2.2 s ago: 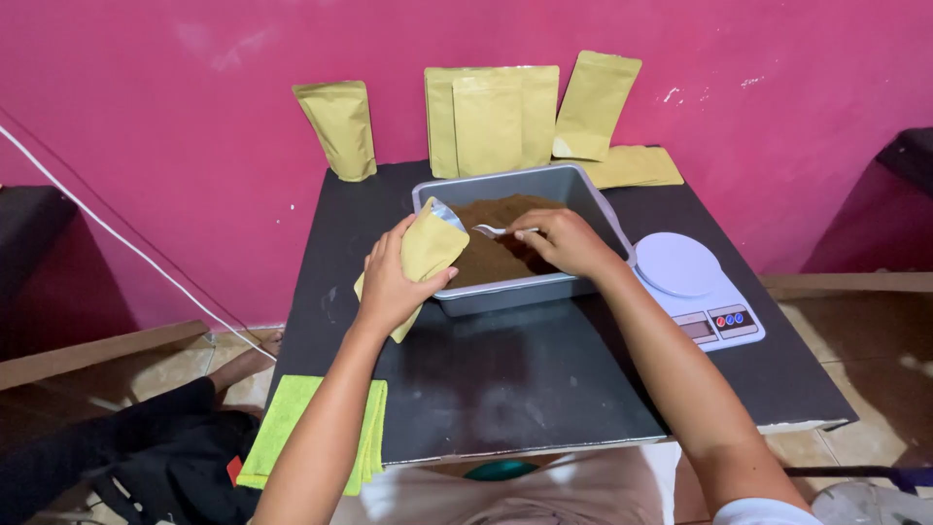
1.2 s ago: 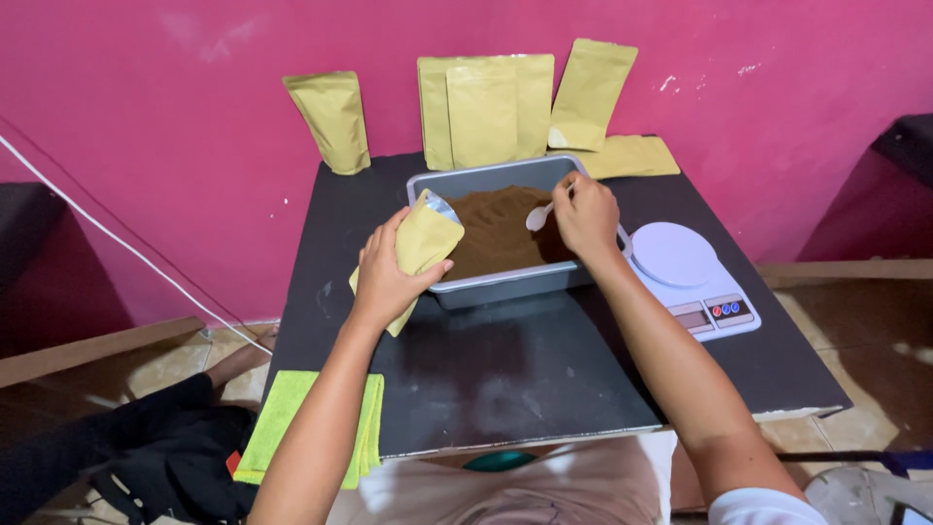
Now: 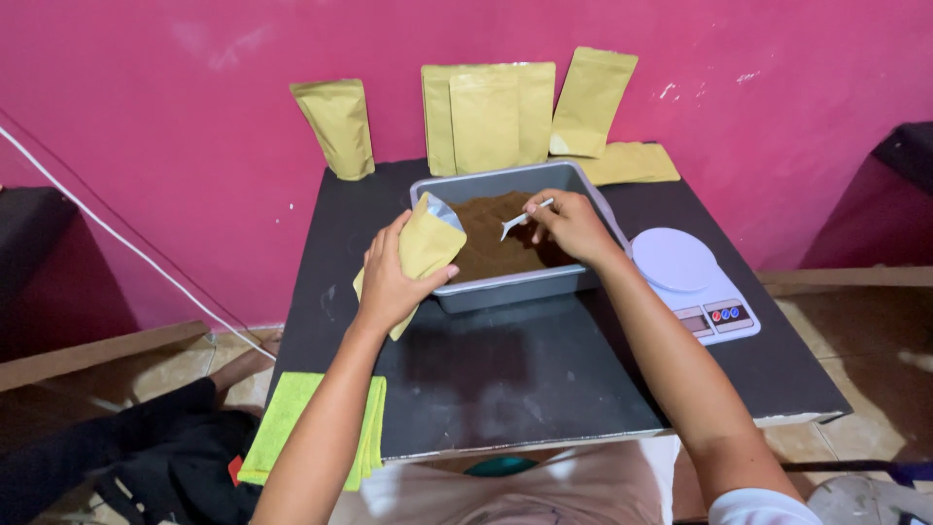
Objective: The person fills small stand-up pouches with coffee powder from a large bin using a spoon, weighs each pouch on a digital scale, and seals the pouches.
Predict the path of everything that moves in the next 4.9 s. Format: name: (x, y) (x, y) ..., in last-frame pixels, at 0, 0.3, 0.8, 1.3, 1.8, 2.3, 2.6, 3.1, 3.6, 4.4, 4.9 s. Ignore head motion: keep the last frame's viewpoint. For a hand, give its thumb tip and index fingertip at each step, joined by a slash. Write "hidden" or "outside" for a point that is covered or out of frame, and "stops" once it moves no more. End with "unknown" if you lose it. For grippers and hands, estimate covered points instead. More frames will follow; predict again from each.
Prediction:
white plastic spoon: (523, 217) (527, 206) (535, 185) (476, 212) (513, 244) (516, 226) (506, 233) (502, 229) (514, 223) (521, 187) (483, 208)
right hand: (533, 208)/(526, 213) (542, 193)/(535, 196) (557, 169)/(550, 171) (489, 214)/(476, 209) (521, 236)/(515, 240) (529, 216)/(522, 217) (510, 234)/(504, 236) (503, 225)/(499, 227) (524, 219)/(516, 219) (548, 174)/(539, 172) (508, 208)/(494, 202)

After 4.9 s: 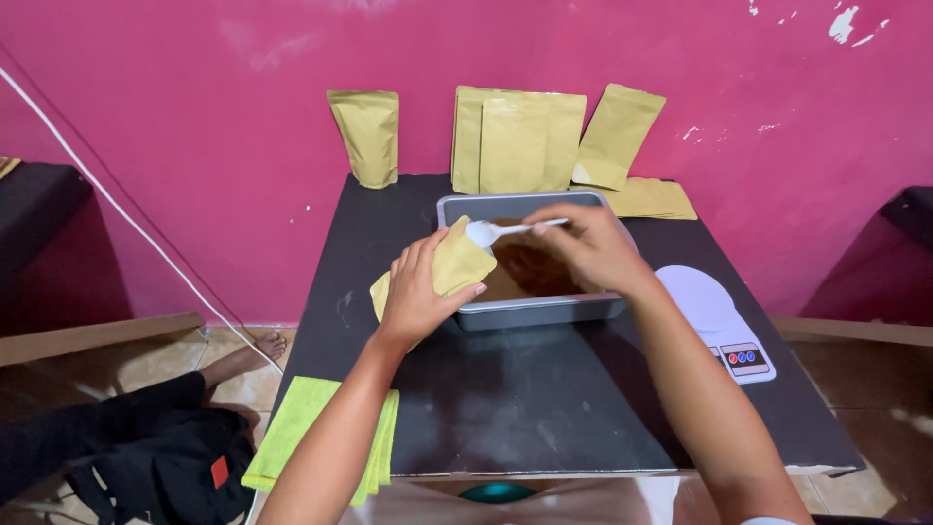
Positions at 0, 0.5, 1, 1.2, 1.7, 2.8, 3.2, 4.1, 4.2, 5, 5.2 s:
white plastic spoon: (518, 229) (561, 265) (520, 240) (517, 245) (534, 236) (549, 248) (542, 245) (537, 255) (552, 246) (533, 257) (536, 250)
right hand: (543, 231)/(529, 224) (570, 251)/(565, 257) (534, 237)/(530, 235) (529, 243)/(523, 240) (547, 233)/(538, 231) (555, 235)/(551, 237) (545, 244)/(539, 241) (541, 245)/(535, 245) (560, 235)/(554, 237) (537, 252)/(528, 252) (542, 242)/(535, 241)

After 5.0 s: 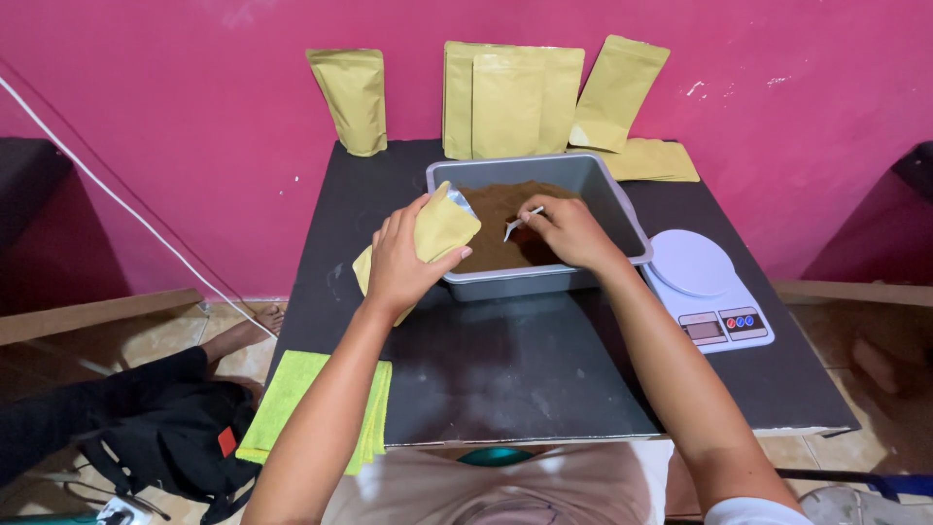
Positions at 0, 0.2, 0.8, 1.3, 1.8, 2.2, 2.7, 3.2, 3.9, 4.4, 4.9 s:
open yellow stand-up pouch: (430, 241) (431, 241) (433, 241) (431, 239) (435, 240) (433, 236) (410, 229) (417, 218) (390, 213) (476, 236) (487, 252)
white plastic spoon: (520, 222) (524, 214) (518, 225) (532, 195) (535, 170) (458, 209) (568, 186) (546, 169) stops
gray plastic bin of coffee powder: (534, 229) (534, 229) (534, 229) (534, 229) (534, 229) (534, 229) (534, 229) (525, 222) (520, 192) stops
left hand: (470, 254)/(428, 197) (470, 255)/(427, 197) (473, 257)/(432, 196) (468, 247)/(430, 195) (476, 255)/(432, 194) (472, 247)/(427, 186) (448, 227)/(382, 171) (452, 233)/(382, 169) (434, 217)/(339, 175) (509, 275)/(446, 188) (506, 314)/(481, 236)
right hand: (529, 219)/(520, 219) (534, 208)/(527, 207) (524, 220)/(517, 224) (548, 183)/(540, 186) (578, 150)/(569, 153) (501, 203)/(482, 204) (608, 170)/(601, 162) (558, 205)/(575, 146) (488, 223)/(500, 192) (549, 229)/(550, 192) (515, 218)/(518, 217)

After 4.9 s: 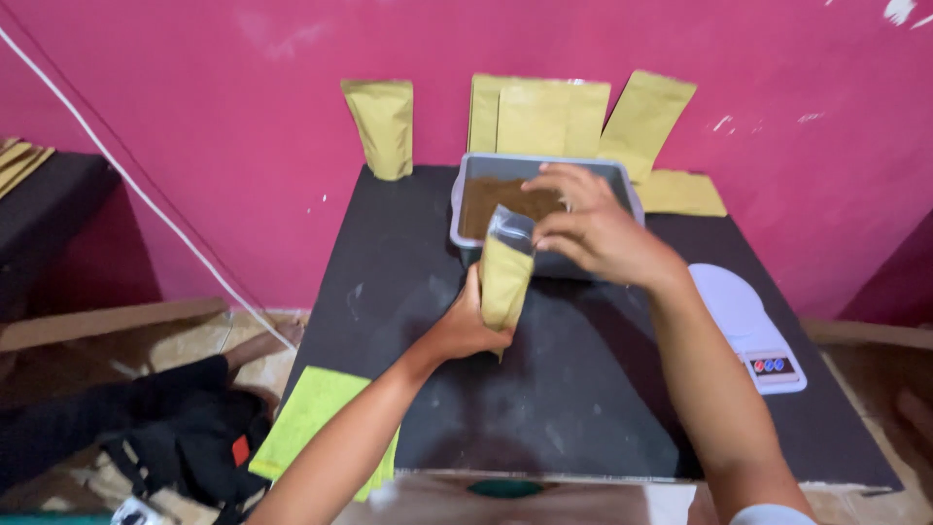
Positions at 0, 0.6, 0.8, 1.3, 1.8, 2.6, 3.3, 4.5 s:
open yellow stand-up pouch: (504, 277) (498, 272) (493, 268) (508, 272) (526, 261) (528, 270) (525, 256) (534, 265)
left hand: (521, 340)/(500, 259) (529, 328)/(466, 245) (521, 317)/(472, 256) (470, 305)/(472, 284) (488, 303)/(484, 296) (493, 319)/(490, 313) (492, 305)/(489, 293) (534, 359)/(512, 275)
right hand: (535, 245)/(538, 244) (503, 290)/(516, 256) (495, 263)/(506, 257) (526, 315)/(530, 294) (546, 299)/(549, 302) (534, 248)/(541, 231) (567, 297)/(567, 269) (532, 331)/(546, 280)

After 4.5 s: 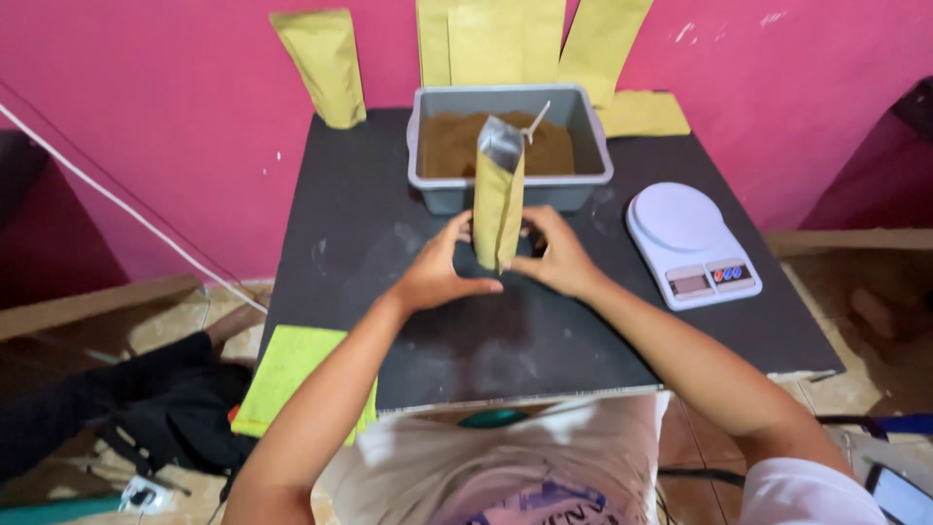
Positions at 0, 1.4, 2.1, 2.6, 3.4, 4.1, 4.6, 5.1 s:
open yellow stand-up pouch: (499, 198) (501, 209) (494, 213) (495, 213) (510, 183) (505, 206) (490, 217) (530, 204)
left hand: (506, 294)/(477, 212) (479, 273)/(465, 234) (495, 279)/(492, 234) (496, 283)/(487, 240) (466, 233)/(465, 232) (461, 256)/(440, 257) (471, 272)/(469, 234) (473, 233)/(470, 231)
right hand: (504, 267)/(514, 213) (539, 217)/(539, 192) (531, 191)/(536, 180) (524, 190)/(520, 140) (535, 219)/(534, 222) (542, 245)/(537, 242) (534, 249)/(530, 224) (541, 224)/(534, 227)

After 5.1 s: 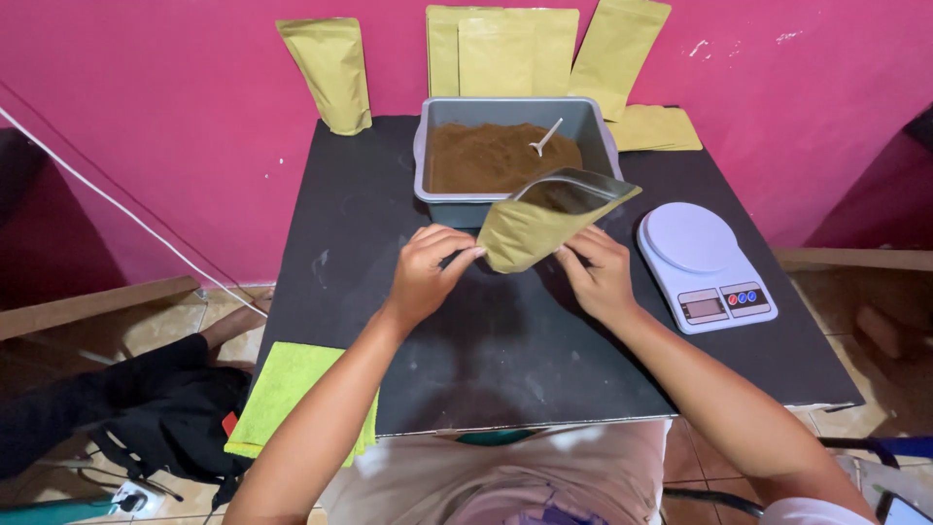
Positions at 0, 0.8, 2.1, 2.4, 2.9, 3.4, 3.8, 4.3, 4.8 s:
open yellow stand-up pouch: (542, 223) (486, 224) (496, 228) (500, 233) (502, 235) (512, 220) (509, 231) (498, 229) (501, 232)
left hand: (482, 252)/(479, 250) (487, 288)/(472, 240) (484, 298)/(476, 255) (477, 283)/(480, 258) (468, 276)/(463, 272) (473, 255)/(468, 255) (472, 282)/(456, 278) (510, 318)/(484, 239) (472, 282)/(469, 256)
right hand: (553, 244)/(546, 247) (521, 283)/(520, 278) (525, 280)/(520, 268) (528, 278)/(524, 249) (533, 274)/(534, 276) (542, 254)/(543, 261) (543, 269)/(544, 270) (515, 305)/(519, 256) (533, 278)/(532, 258)

